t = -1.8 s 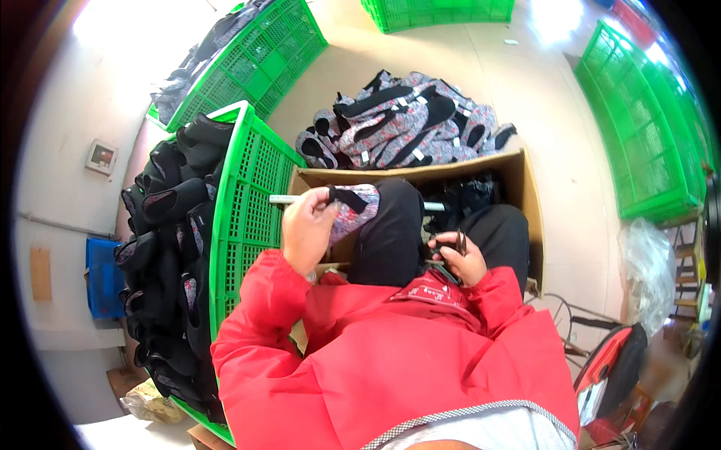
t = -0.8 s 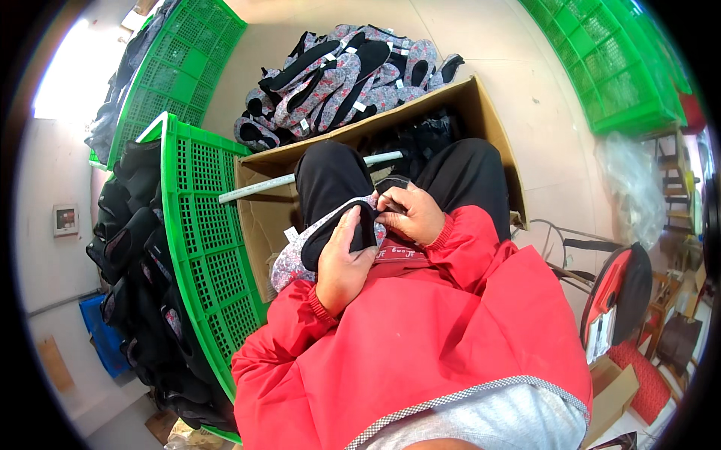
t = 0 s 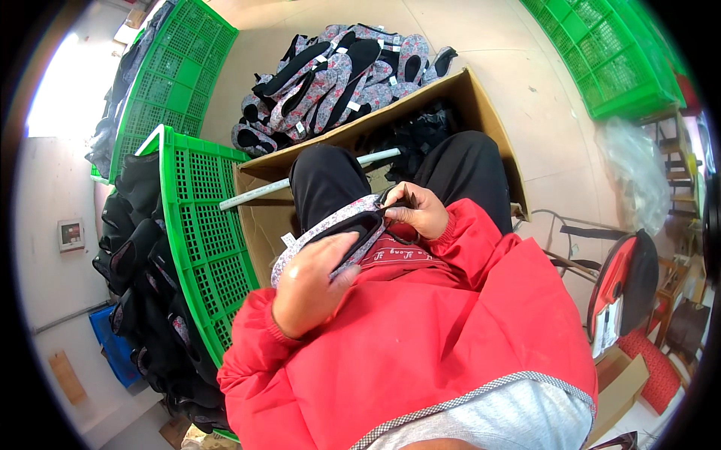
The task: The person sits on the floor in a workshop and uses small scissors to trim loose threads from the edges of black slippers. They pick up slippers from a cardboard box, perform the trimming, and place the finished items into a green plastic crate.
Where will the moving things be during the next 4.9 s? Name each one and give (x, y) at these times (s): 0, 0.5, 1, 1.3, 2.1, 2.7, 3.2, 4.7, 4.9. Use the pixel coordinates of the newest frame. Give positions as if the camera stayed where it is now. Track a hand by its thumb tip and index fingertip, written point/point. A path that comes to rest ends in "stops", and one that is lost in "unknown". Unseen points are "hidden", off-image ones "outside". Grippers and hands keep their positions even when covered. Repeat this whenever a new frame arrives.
floral and black slipper: (327, 238) (339, 251) (339, 255) stops
small dark scissors: (406, 199) (403, 191) (427, 195) (396, 215) (381, 209) stops
left hand: (353, 270)/(351, 233) (371, 222)/(373, 215) (371, 205)/(368, 207) (373, 196)/(372, 201) (376, 196)/(374, 202) (374, 194)/(373, 200) (374, 193)/(372, 201) (376, 198)/(377, 202) (373, 189)/(372, 195)
right hand: (388, 212)/(388, 207) (387, 207)/(388, 205) (428, 179)/(409, 189) (402, 211)/(398, 218) (387, 207)/(389, 213) stops

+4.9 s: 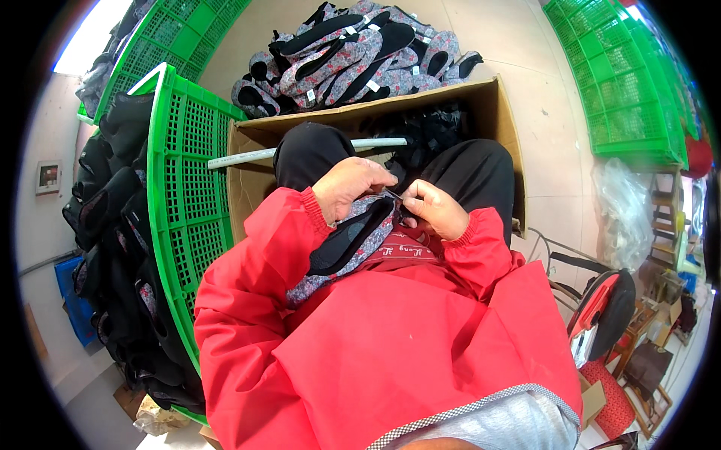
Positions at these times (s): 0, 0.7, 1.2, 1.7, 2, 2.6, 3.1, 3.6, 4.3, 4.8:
floral and black slipper: (344, 242) (352, 235) (348, 230) (361, 230) (365, 229) (361, 234) (348, 242) (346, 245) (344, 249) (354, 247)
small dark scissors: (398, 197) (401, 204) (410, 200) (412, 198) (411, 195) (416, 202) (404, 204) (404, 203) (390, 208) (406, 193)
left hand: (392, 177)/(390, 183) (418, 110)/(414, 105) (372, 169)/(368, 164) (375, 214)/(370, 200) (377, 215)/(372, 200) (365, 212)/(370, 201) (362, 221)/(368, 216) (356, 219)/(365, 205) (359, 218)/(365, 202) (371, 218)/(377, 206)
right hand: (406, 199)/(405, 204) (414, 207)/(401, 208) (425, 201)/(408, 201) (425, 194)/(405, 192) (423, 195)/(405, 191) (397, 208)/(398, 194) (389, 215)/(388, 213) (387, 215)/(388, 211) (374, 219)/(378, 207) (387, 205)/(390, 205)

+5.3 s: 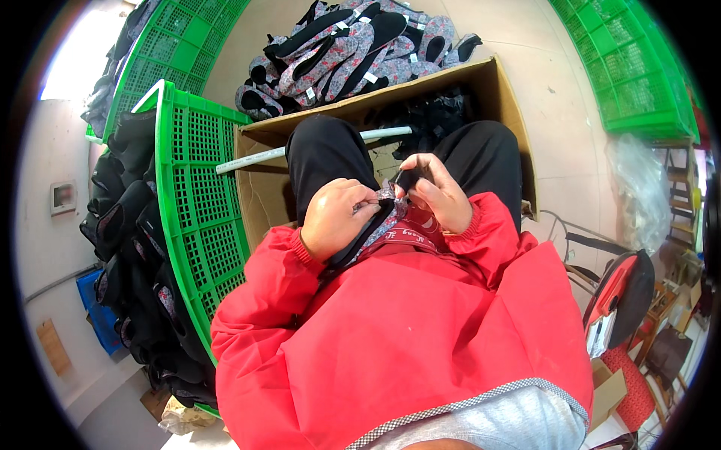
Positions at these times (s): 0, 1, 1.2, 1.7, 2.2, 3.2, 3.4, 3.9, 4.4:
floral and black slipper: (362, 234) (355, 238) (356, 237) (356, 237) (356, 236) (356, 217) (357, 212) (369, 204) (369, 203)
small dark scissors: (407, 180) (387, 197) (387, 196) (388, 197) (387, 198) (407, 193) (408, 189) (412, 182) (413, 180)
left hand: (374, 206)/(372, 202) (367, 194)/(366, 193) (366, 194)/(367, 192) (365, 191)/(367, 190) (368, 192)/(368, 190) (410, 102)/(408, 101) (407, 107)/(407, 107) (376, 111)/(378, 110) (379, 110)/(379, 108)
right hand: (418, 180)/(406, 172) (396, 204)/(404, 191) (395, 204)/(403, 191) (395, 204)/(403, 191) (395, 204)/(401, 191) (398, 207)/(388, 192) (395, 201)/(385, 185) (399, 197)/(385, 181) (402, 195)/(389, 181)

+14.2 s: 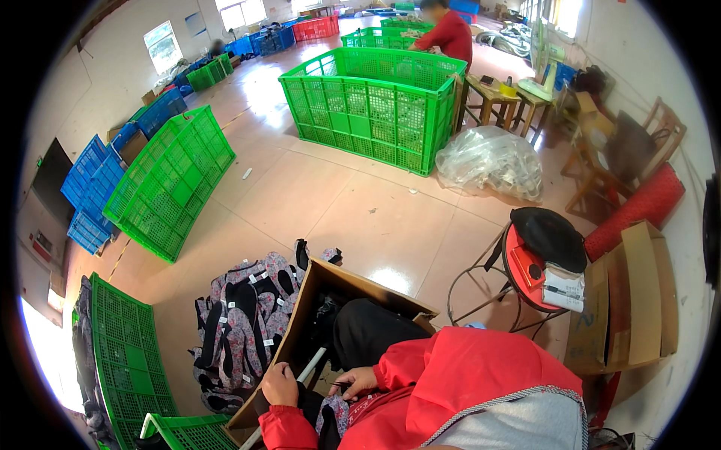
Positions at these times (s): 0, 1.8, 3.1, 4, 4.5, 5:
floral and black slipper: (331, 421) hidden (337, 441) (312, 446) (313, 425) (320, 426)
small dark scissors: (342, 384) hidden (346, 383) (290, 388) (287, 393) (294, 387)

